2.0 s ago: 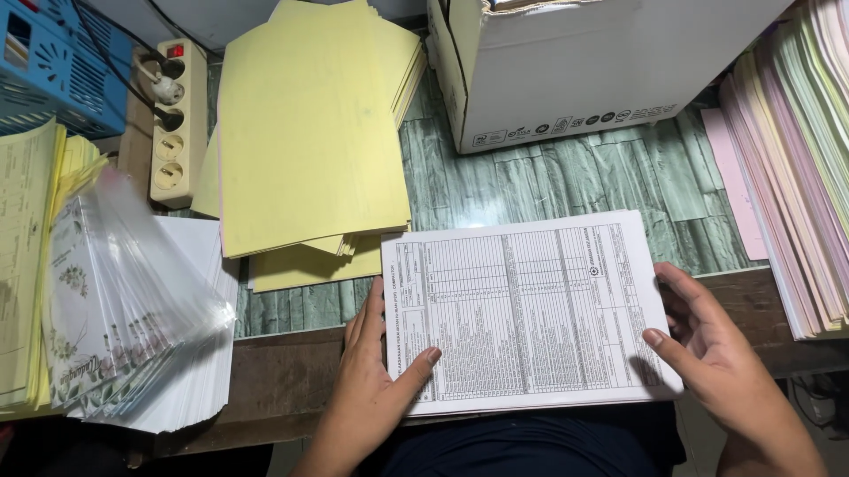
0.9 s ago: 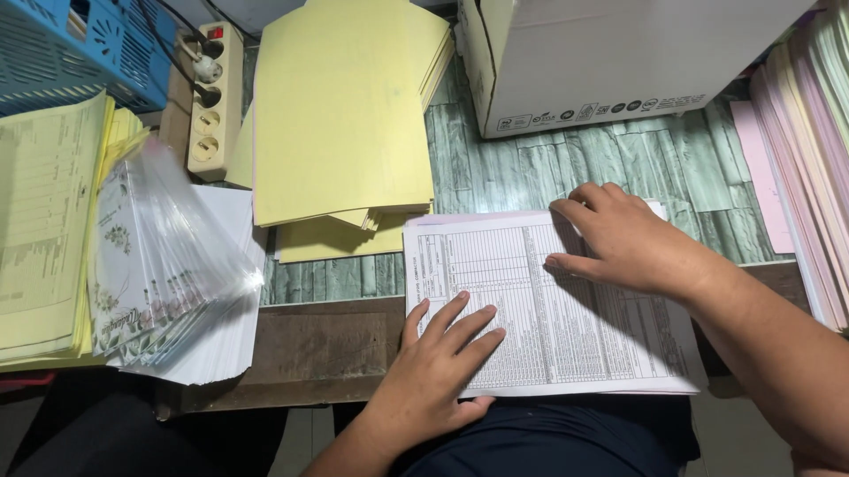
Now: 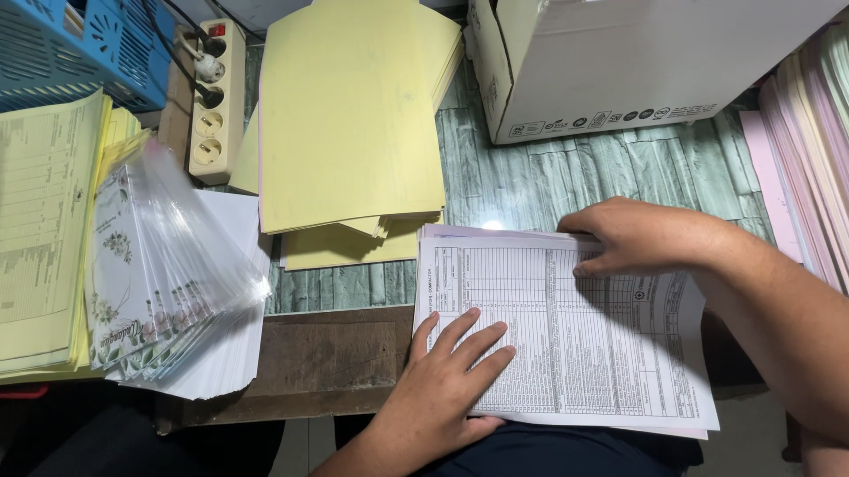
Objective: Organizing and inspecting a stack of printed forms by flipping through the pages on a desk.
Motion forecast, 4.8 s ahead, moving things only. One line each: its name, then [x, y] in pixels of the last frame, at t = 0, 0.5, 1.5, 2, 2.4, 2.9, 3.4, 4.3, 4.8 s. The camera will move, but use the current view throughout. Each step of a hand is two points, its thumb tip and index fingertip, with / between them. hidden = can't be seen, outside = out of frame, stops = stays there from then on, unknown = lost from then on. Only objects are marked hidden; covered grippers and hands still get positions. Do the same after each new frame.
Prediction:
stack of white checklist forms: [562, 329] [582, 353] [609, 258] [612, 264] [603, 273] [597, 280] [622, 277] [570, 299] [573, 310]
left hand: [499, 428]/[509, 350] [456, 352]/[443, 302] [460, 302]/[427, 265] [448, 286]/[421, 256] [454, 281]/[419, 257] [451, 297]/[436, 269] [465, 314]/[439, 282] [461, 309]/[459, 261] [456, 331]/[459, 264]
right hand: [580, 274]/[565, 250] [633, 324]/[610, 304] [715, 298]/[787, 267] [699, 280]/[765, 266] [707, 281]/[760, 269] [713, 296]/[733, 297] [700, 316]/[713, 305] [669, 322]/[663, 270] [677, 348]/[671, 280]

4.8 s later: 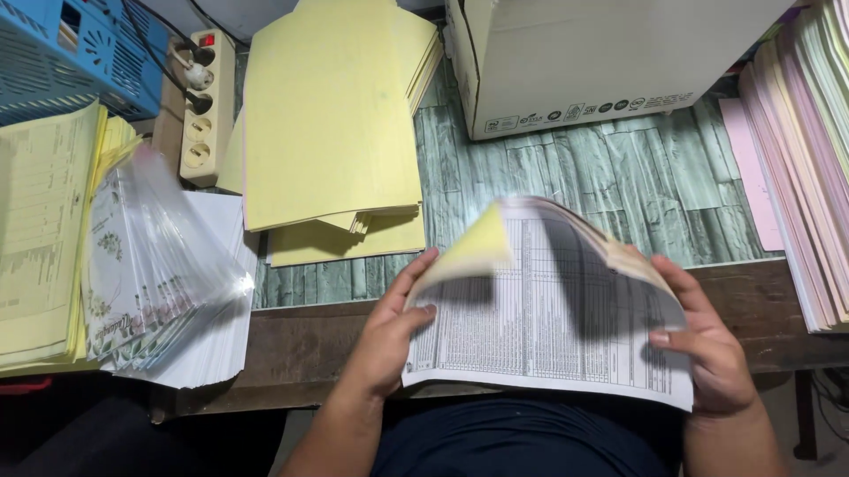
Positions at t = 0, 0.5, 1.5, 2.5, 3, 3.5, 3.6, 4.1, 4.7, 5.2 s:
stack of white checklist forms: [547, 302] [545, 288] [535, 327] [546, 295] [544, 286] [542, 284] [545, 289] [540, 286] [539, 279] [539, 287]
left hand: [431, 324]/[434, 259] [381, 299]/[432, 261] [464, 329]/[448, 268] [482, 317]/[461, 255] [481, 336]/[451, 265] [480, 342]/[459, 281] [483, 354]/[473, 286] [457, 318]/[452, 279] [469, 290]/[487, 281] [460, 300]/[464, 264]
right hand: [652, 339]/[646, 271] [642, 353]/[648, 282] [617, 365]/[603, 285] [627, 366]/[606, 277] [610, 366]/[611, 290] [624, 373]/[603, 305] [621, 397]/[602, 322] [633, 338]/[609, 296] [615, 321]/[587, 285] [618, 327]/[592, 286]

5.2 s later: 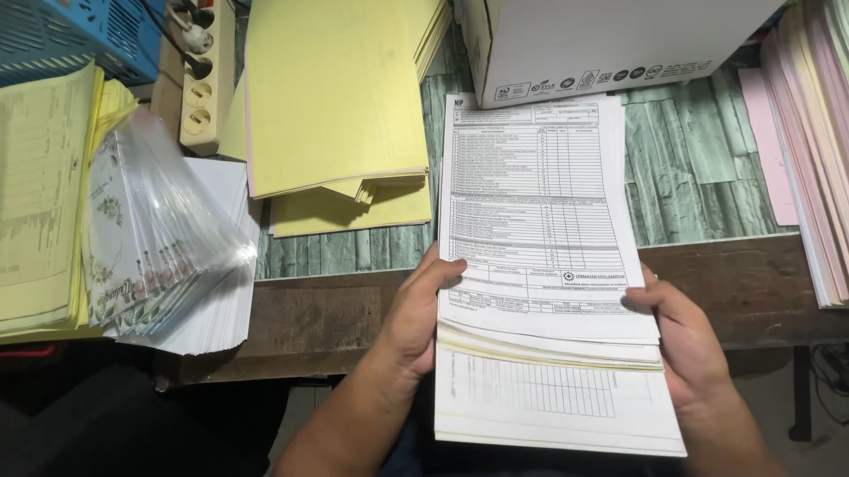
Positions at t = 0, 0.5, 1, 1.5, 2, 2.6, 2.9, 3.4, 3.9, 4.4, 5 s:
stack of white checklist forms: [547, 258] [565, 277] [689, 109] [653, 160] [651, 154] [655, 153] [585, 174] [575, 226] [561, 194] [562, 204] [570, 214]
left hand: [466, 270]/[470, 235] [470, 340]/[467, 257] [500, 264]/[478, 204] [494, 202]/[475, 167] [506, 193]/[482, 143] [460, 277]/[435, 210] [430, 255]/[394, 221] [416, 250]/[389, 214] [425, 254]/[390, 232] [416, 243]/[382, 216] [418, 239]/[392, 207]
right hand: [626, 299]/[599, 259] [648, 366]/[648, 280] [674, 247]/[773, 231] [736, 188]/outside [711, 167]/[846, 124] [736, 215]/[772, 167] [753, 231]/[805, 173] [702, 241]/[738, 211] [662, 264]/[723, 243] [679, 236]/[720, 222] [661, 238]/[682, 223]

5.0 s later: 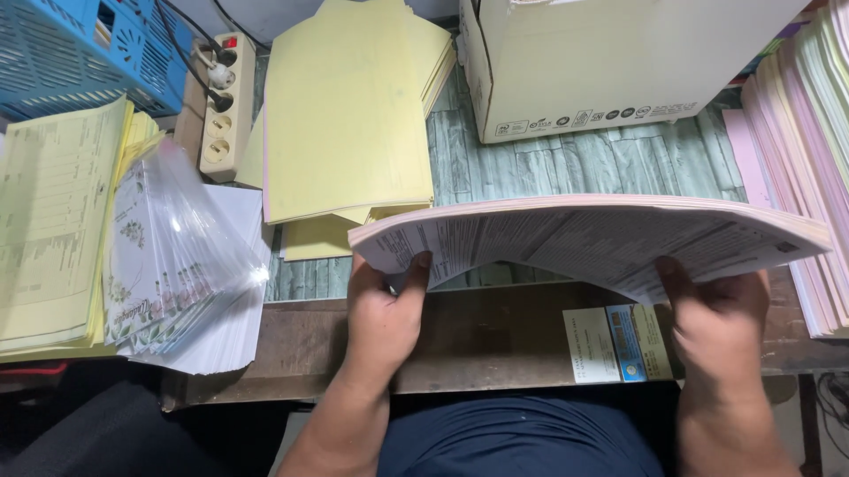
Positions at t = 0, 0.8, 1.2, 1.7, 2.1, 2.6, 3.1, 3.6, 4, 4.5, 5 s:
stack of white checklist forms: [570, 238] [631, 245] [657, 219] [655, 197] [628, 170] [595, 271] [579, 295] [569, 240] [572, 232] [577, 220] [578, 255]
left hand: [427, 260]/[402, 230] [508, 264]/[395, 181] [501, 241]/[496, 215] [489, 249]/[473, 217] [499, 229]/[481, 205] [499, 263]/[382, 194] [424, 273]/[414, 255] [430, 264]/[407, 241] [428, 260]/[410, 241] [443, 257]/[420, 230] [425, 263]/[427, 257]
right hand: [658, 263]/[678, 248] [776, 218]/[798, 186] [835, 191]/[786, 187] [648, 251]/[704, 213] [634, 241]/[647, 217] [735, 269]/[694, 228] [746, 271]/[810, 206] [669, 270]/[682, 256] [671, 267]/[677, 265] [663, 264]/[668, 245] [685, 277]/[693, 281]

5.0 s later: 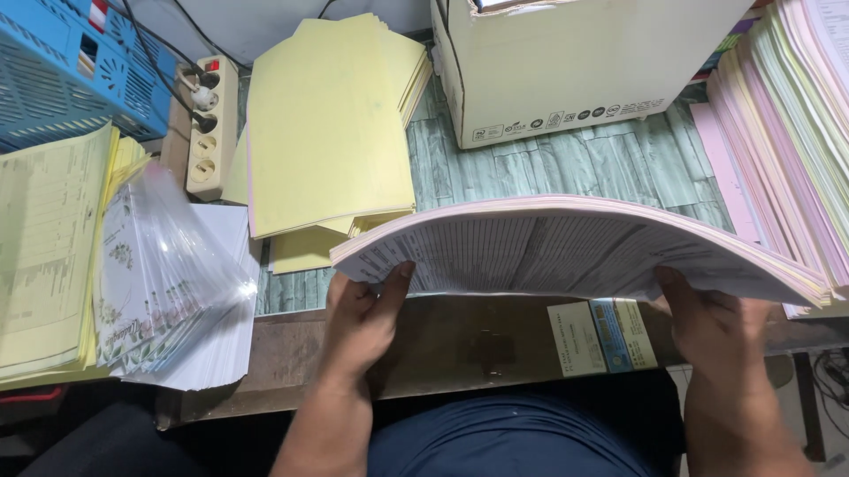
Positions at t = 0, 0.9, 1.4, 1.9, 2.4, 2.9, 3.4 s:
stack of white checklist forms: [557, 252] [553, 227] [551, 214] [551, 223] [558, 244] [556, 299] [534, 331]
left hand: [408, 268]/[411, 262] [432, 270]/[386, 243] [419, 256]/[406, 242] [424, 256]/[410, 242] [415, 268]/[406, 243] [405, 306]/[412, 268] [399, 289]/[408, 249]
right hand: [663, 268]/[671, 271] [634, 266]/[721, 239] [646, 252]/[676, 235] [640, 251]/[658, 235] [657, 263]/[674, 285] [679, 307]/[669, 261] [658, 351]/[635, 342]

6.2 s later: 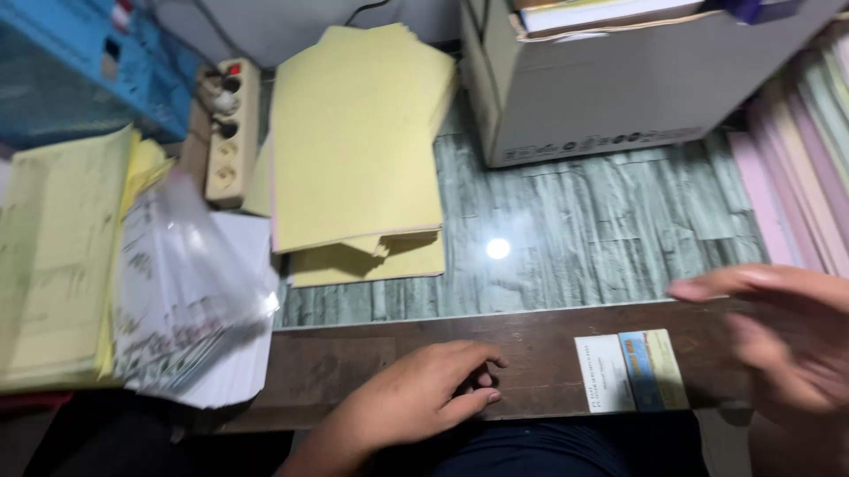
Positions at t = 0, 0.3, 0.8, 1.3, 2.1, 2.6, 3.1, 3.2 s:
yellow-backed stack of grid forms: [354, 143] [354, 143] [354, 143] [333, 116] [427, 237] [578, 210] [602, 254] [604, 258]
left hand: [494, 388]/[501, 363] [365, 239]/[370, 216] [376, 231]/[366, 192] [336, 191]/[341, 176] [259, 229]/[287, 243] [419, 264]/[424, 260] [358, 253]/[353, 212] [364, 247]/[353, 209]
right hand: [737, 326]/[724, 282] [515, 280]/[487, 244] [497, 240]/[480, 214] [502, 229]/[486, 201] [539, 220]/[539, 181] unknown

